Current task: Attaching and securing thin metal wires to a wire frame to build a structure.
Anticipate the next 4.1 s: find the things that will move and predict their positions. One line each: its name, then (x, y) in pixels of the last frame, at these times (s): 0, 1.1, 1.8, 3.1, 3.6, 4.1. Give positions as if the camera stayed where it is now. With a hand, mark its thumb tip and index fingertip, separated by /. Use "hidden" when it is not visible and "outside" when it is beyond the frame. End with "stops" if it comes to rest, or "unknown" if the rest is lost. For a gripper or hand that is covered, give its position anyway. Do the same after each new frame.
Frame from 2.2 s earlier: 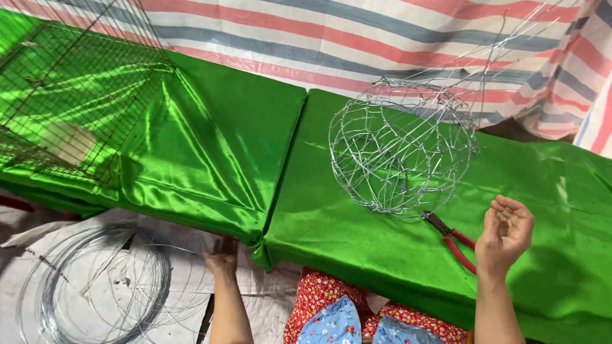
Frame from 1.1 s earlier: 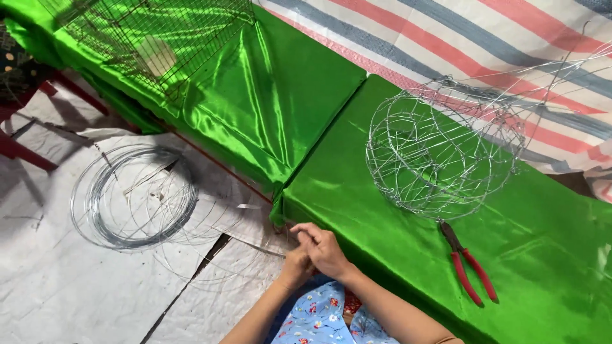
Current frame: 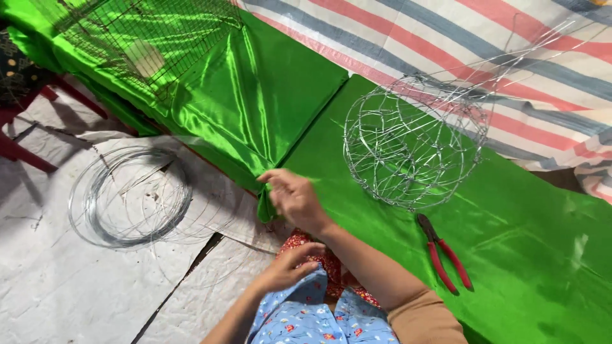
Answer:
thin metal wire strand: (263, 196) (309, 226) (404, 277) (371, 229) (363, 232) (369, 244)
left hand: (315, 263)/(322, 250) (269, 201)/(263, 190) (387, 272)/(392, 272) (356, 240)/(365, 239) (352, 240)/(361, 242) (353, 254)/(360, 257)
right hand: (272, 188)/(259, 184) (365, 262)/(360, 261) (482, 279)/(463, 270) (419, 198)/(403, 192) (417, 206)/(396, 207) (410, 213)/(402, 209)

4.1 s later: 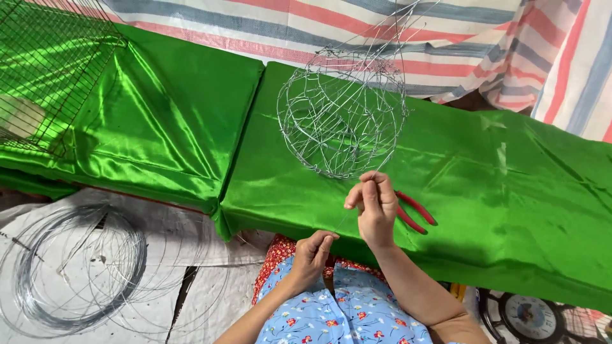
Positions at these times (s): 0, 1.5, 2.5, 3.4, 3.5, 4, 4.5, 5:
thin metal wire strand: (341, 225) (282, 189) (315, 195) (329, 187) (330, 186) (319, 183) (323, 175) (334, 177)
left hand: (331, 238)/(337, 238) (285, 222)/(297, 234) (308, 226)/(317, 238) (323, 216)/(332, 228) (323, 215)/(332, 227) (312, 216)/(324, 226) (318, 218)/(328, 229) (323, 216)/(332, 231)
right hand: (367, 183)/(360, 182) (342, 151)/(349, 146) (358, 152)/(364, 147) (356, 154)/(362, 148) (357, 155)/(362, 148) (382, 117)/(382, 112) (381, 91)/(377, 93) (370, 100)/(375, 96)

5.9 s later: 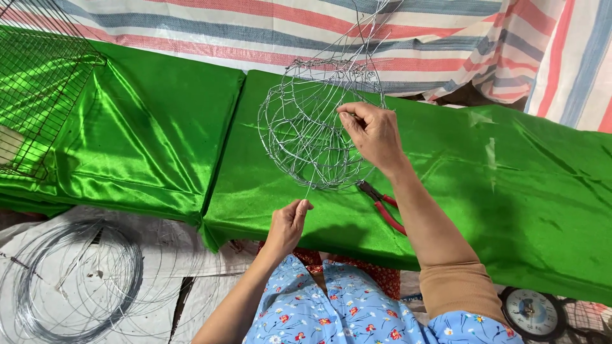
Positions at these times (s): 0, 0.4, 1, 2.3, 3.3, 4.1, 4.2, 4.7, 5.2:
thin metal wire strand: (315, 172) (316, 163) (316, 155) (325, 141) (333, 149) (320, 168) (314, 170) (314, 170) (314, 161)
left hand: (305, 203)/(312, 211) (306, 195)/(309, 199) (307, 190)/(306, 187) (288, 204)/(294, 209) (298, 206)/(304, 197) (301, 205)/(303, 199) (300, 192)/(295, 179) (374, 81)/outside (368, 57)/(370, 52)
right hand: (344, 114)/(337, 115) (344, 113)/(335, 113) (341, 114)/(335, 112) (384, 51)/(384, 56) (406, 30)/(408, 22) (359, 88)/(403, 59) (357, 91)/(397, 60) (328, 114)/(370, 62) (328, 119)/(379, 64)

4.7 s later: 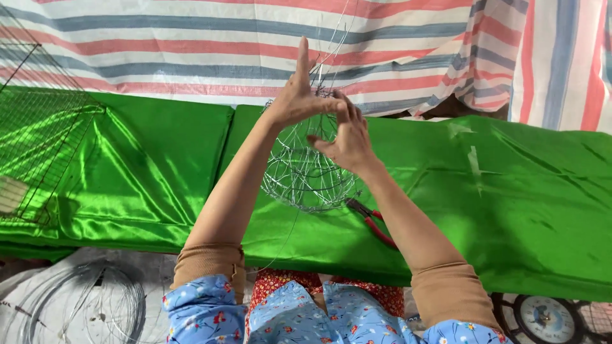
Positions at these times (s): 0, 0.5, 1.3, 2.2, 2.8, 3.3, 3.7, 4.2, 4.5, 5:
thin metal wire strand: (301, 191) (300, 184) (297, 185) (298, 178) stops
left hand: (340, 107)/(301, 37) (335, 86)/(337, 82) (339, 76)/(333, 78) (338, 99)/(305, 43) (337, 98)/(334, 99) (334, 94)/(337, 97) (330, 97)/(335, 98) (329, 94)/(330, 100) (328, 96)/(327, 101) (327, 96)/(324, 99)
right hand: (305, 139)/(337, 91) (305, 144)/(346, 91) (305, 130)/(327, 95) (303, 132)/(329, 96) (303, 126)/(331, 93) (302, 129)/(335, 90) (301, 128)/(335, 91) (303, 131)/(332, 91) (330, 94)/(337, 68) (329, 63)/(310, 49)

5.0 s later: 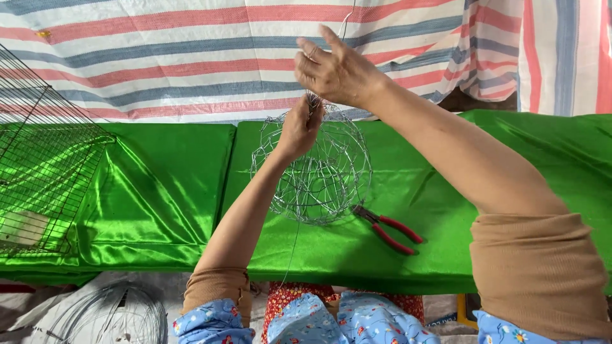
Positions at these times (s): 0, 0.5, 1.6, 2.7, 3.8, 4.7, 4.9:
thin metal wire strand: (302, 191) (303, 192) (309, 174) (310, 168) (308, 187) (306, 184) (306, 190)
left hand: (320, 107)/(317, 110) (318, 107)/(317, 110) (308, 167)/(309, 154) (306, 170)/(310, 165) (304, 214)/(306, 212) (299, 208)/(300, 203) (299, 227)/(299, 221)
right hand: (317, 75)/(297, 64) (315, 74)/(303, 68) (319, 131)/(324, 135) (326, 84)/(326, 87) (331, 142)/(331, 145) stops

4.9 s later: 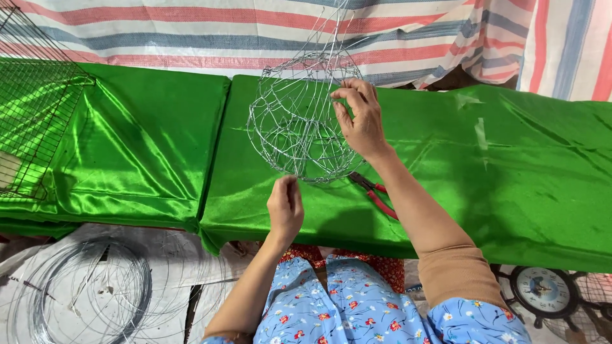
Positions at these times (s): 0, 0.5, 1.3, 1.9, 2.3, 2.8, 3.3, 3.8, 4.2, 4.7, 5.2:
thin metal wire strand: (306, 148) (314, 163) (316, 155) (317, 148) (318, 145) (318, 133) (324, 112) (324, 107) (332, 103) (328, 104) (328, 107)
left hand: (295, 186)/(296, 180) (308, 211)/(313, 199) (312, 190)/(318, 180) (312, 178)/(318, 174) (314, 174)/(320, 170) (311, 163)/(305, 148) (307, 163)/(305, 157) (307, 164)/(304, 158) (315, 170)/(305, 162) stops
right hand: (339, 100)/(334, 97) (338, 98)/(335, 96) (338, 101)/(334, 98) (337, 106)/(332, 105) (329, 110)/(328, 106) (328, 101)/(335, 107) (351, 43)/(358, 47) (361, 22)/(363, 27) outside (355, 26)/(353, 22) (339, 54)/(344, 54)

